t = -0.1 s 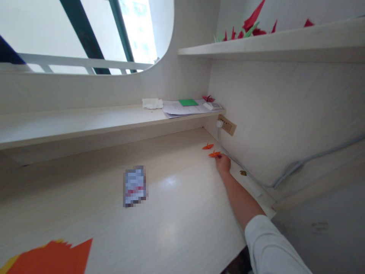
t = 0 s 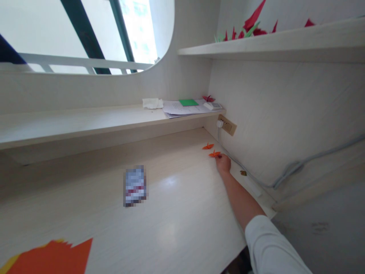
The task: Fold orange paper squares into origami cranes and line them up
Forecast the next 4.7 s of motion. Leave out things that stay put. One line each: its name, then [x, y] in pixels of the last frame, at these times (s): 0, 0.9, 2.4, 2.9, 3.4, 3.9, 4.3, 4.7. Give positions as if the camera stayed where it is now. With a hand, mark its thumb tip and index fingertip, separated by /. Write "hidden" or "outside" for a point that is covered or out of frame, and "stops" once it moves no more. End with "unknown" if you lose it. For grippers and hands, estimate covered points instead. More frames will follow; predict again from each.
orange paper square: [73, 261] [73, 261] [57, 267] [82, 273] [144, 237] stops
right hand: [217, 157]/[217, 156] [186, 190]/[185, 190] [175, 206]/[177, 203] [125, 248]/[130, 236] [148, 221]/[148, 219] [156, 219]/[155, 209] [161, 214]/[161, 211] [165, 213]/[162, 211]

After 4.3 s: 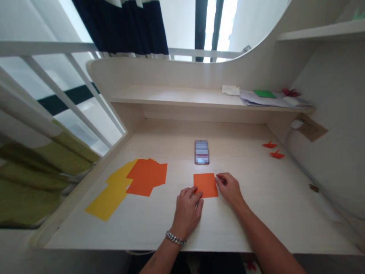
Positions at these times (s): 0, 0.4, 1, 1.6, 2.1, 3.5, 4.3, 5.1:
orange paper square: [205, 185] [205, 185] [204, 184] [206, 188] [203, 171] [207, 176] stops
left hand: [201, 201]/[205, 194] [191, 193]/[193, 185] [200, 184]/[198, 175] [201, 186]/[204, 173] [203, 169]/[201, 166] [204, 174]/[204, 169] [205, 175]/[205, 169] [206, 175]/[206, 176]
right hand: [218, 179]/[216, 177] [221, 180]/[218, 177] [210, 184]/[211, 174] [213, 186]/[211, 177] [216, 173]/[214, 164] [213, 172]/[210, 170] stops

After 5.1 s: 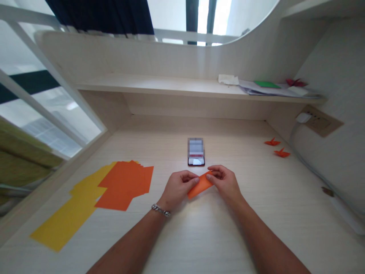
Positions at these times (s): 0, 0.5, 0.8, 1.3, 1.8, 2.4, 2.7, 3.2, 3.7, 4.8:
orange paper square: [201, 184] [200, 188] [200, 188] [200, 191] [200, 200] [200, 197] [201, 195] [200, 189] [203, 190] [203, 193]
left hand: [200, 180]/[201, 181] [202, 180]/[203, 182] [202, 181]/[203, 182] [203, 183]/[203, 184] [204, 186]/[205, 190] [203, 184]/[204, 187] [203, 181]/[203, 183] stops
right hand: [206, 177]/[207, 170] [206, 175]/[206, 174] [206, 176]/[205, 175] [206, 177]/[205, 177] [205, 180]/[203, 182] [204, 180]/[203, 181] [205, 177]/[206, 175] [207, 172]/[206, 172] [205, 175]/[204, 176] [203, 177]/[203, 179]

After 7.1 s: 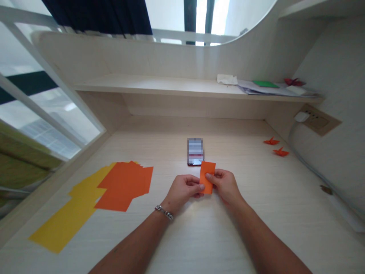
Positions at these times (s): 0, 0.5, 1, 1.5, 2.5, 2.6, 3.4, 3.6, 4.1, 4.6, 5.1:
orange paper square: [207, 178] [206, 178] [204, 174] [201, 170] [201, 193] [200, 192] [195, 181] [201, 187] [211, 184] [200, 185] [199, 191]
left hand: [207, 187]/[205, 185] [206, 185]/[203, 187] [203, 181]/[201, 184] [201, 178]/[199, 180] [201, 181]/[200, 180] [200, 180]/[199, 181] [192, 172]/[191, 173] [198, 179]/[200, 181] [187, 183]/[190, 186] [197, 180]/[199, 180] [200, 182]/[201, 185]
right hand: [206, 175]/[206, 174] [205, 175]/[206, 173] [206, 173]/[205, 177] [203, 175]/[203, 180] [202, 184]/[202, 188] [202, 185]/[202, 188] [213, 174]/[210, 174] [206, 180]/[204, 182] [217, 176]/[216, 179] [210, 174]/[207, 179] [205, 180]/[206, 180]

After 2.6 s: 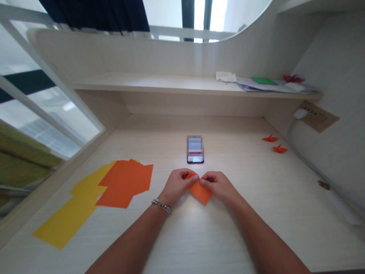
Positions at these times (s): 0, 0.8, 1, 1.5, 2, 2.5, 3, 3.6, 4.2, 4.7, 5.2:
orange paper square: [200, 189] [194, 178] [200, 183] [210, 180] [199, 181] [198, 187] [194, 192] [192, 193] [193, 193] stops
left hand: [199, 177]/[198, 178] [191, 169]/[190, 170] [198, 176]/[199, 178] [187, 180]/[190, 183] [196, 177]/[198, 177] [199, 178]/[200, 182] [199, 183]/[200, 180] [198, 180]/[197, 178] [198, 182]/[201, 182] [200, 182]/[201, 178] [199, 182]/[202, 181]
right hand: [201, 181]/[201, 185] [212, 171]/[209, 171] [205, 176]/[203, 179] [216, 173]/[215, 176] [209, 171]/[206, 175] [204, 177]/[205, 176] [203, 180]/[203, 179] [206, 181]/[202, 176] [204, 178]/[201, 178] [203, 179]/[201, 177] [203, 181]/[200, 179]

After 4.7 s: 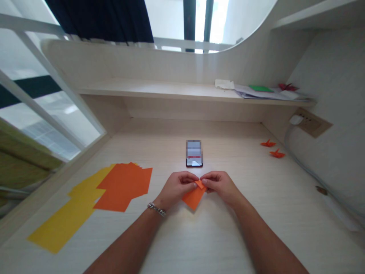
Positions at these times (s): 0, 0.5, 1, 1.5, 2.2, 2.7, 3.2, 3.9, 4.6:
right hand: [202, 182]/[200, 181] [201, 185]/[199, 182] [201, 184]/[199, 183] [203, 186]/[200, 183] [203, 183]/[201, 177] [203, 179]/[205, 171] [202, 182]/[205, 175] [202, 179]/[201, 179] [202, 179]/[200, 181]

